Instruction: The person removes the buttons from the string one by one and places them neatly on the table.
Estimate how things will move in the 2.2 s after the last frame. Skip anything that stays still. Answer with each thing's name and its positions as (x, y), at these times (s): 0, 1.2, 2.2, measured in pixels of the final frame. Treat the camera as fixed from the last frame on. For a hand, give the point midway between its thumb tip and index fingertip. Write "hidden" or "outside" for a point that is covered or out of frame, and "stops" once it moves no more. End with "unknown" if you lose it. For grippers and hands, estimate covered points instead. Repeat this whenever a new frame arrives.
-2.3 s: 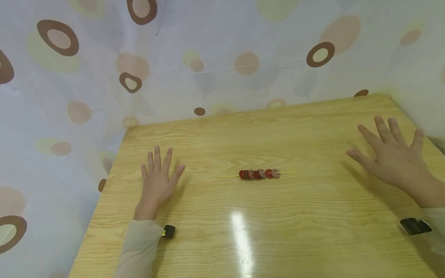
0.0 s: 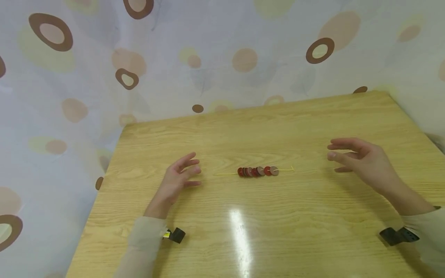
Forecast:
left hand: (203, 160) (229, 163) (244, 168)
right hand: (331, 150) (302, 160) (287, 166)

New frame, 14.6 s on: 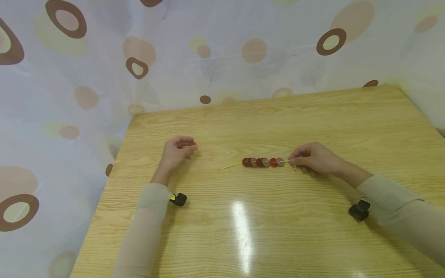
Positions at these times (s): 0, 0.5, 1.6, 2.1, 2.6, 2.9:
red button: (193, 144) (191, 141) (184, 140) (184, 140) (183, 140) hidden
left hand: (202, 143) (201, 141) (194, 141) (193, 141) (194, 139) (211, 140)

